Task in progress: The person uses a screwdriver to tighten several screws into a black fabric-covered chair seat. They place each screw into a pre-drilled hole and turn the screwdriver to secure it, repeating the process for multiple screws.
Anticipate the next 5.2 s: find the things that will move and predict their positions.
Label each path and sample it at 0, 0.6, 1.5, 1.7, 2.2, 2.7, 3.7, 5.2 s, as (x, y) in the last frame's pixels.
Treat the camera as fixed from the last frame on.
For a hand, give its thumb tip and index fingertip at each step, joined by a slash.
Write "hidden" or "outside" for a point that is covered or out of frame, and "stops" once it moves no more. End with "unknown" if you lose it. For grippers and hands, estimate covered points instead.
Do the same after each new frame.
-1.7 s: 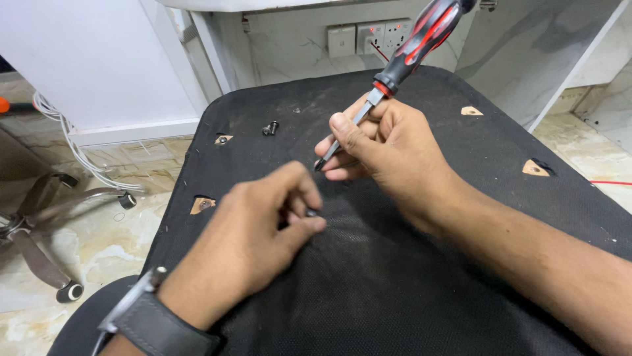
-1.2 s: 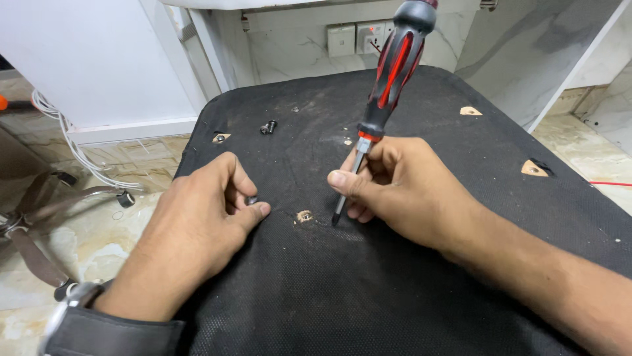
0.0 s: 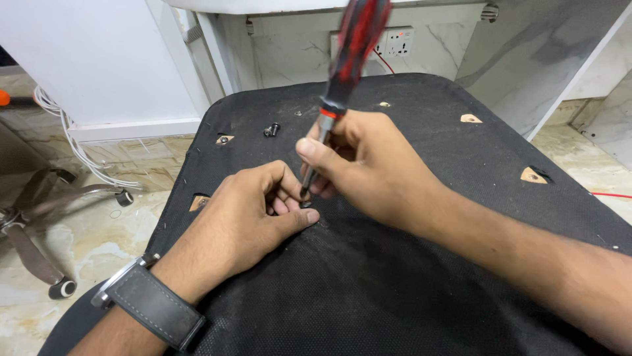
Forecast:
red and black screwdriver: (338, 92) (294, 108) (317, 94) (316, 94) (305, 108) (298, 101) (309, 110) (309, 120)
small black screw: (305, 204) (306, 209) (307, 218) (308, 217) (307, 215) (308, 210) (308, 214) (306, 216)
left hand: (314, 217)/(294, 207) (317, 213)/(306, 210) (309, 207)/(301, 209) (308, 206)/(302, 213) (304, 210)/(296, 214) (308, 218)/(299, 213) (307, 221)/(301, 218) (314, 228)/(293, 219)
right hand: (306, 146)/(309, 160) (320, 138)/(310, 160) (303, 153)/(300, 148) (303, 153)/(303, 150) (298, 165)/(295, 162) (302, 158)/(293, 164) (299, 171)/(308, 168) (292, 177)/(300, 182)

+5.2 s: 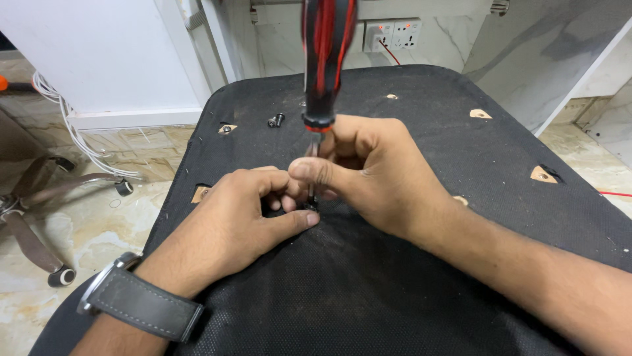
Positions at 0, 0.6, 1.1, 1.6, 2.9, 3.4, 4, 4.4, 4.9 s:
red and black screwdriver: (320, 107) (300, 100) (298, 96) (329, 96) (298, 94) (292, 101) (302, 101) (305, 94) (311, 98)
right hand: (301, 166)/(308, 172) (300, 165)/(316, 168) (309, 162)/(304, 155) (306, 166)/(310, 166) (311, 154)/(297, 158) (306, 158)/(309, 165) (304, 161)/(315, 162) (309, 153)/(314, 158) (308, 153)/(315, 158)

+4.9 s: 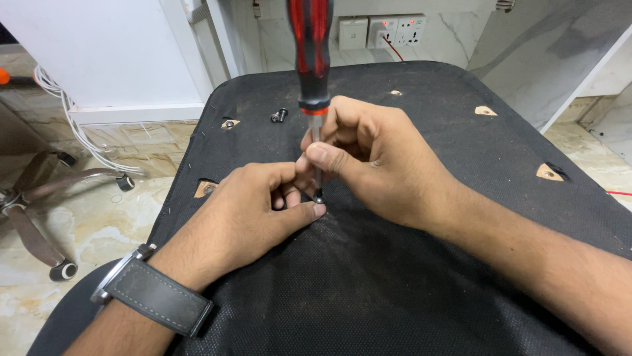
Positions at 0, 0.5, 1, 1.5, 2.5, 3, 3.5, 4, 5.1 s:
right hand: (311, 148)/(318, 152) (311, 152)/(313, 155) (312, 146)/(310, 151) (312, 148)/(317, 152) (309, 152)/(316, 158) (307, 152)/(319, 156) (314, 142)/(305, 153) (310, 147)/(304, 155) (313, 150)/(318, 156)

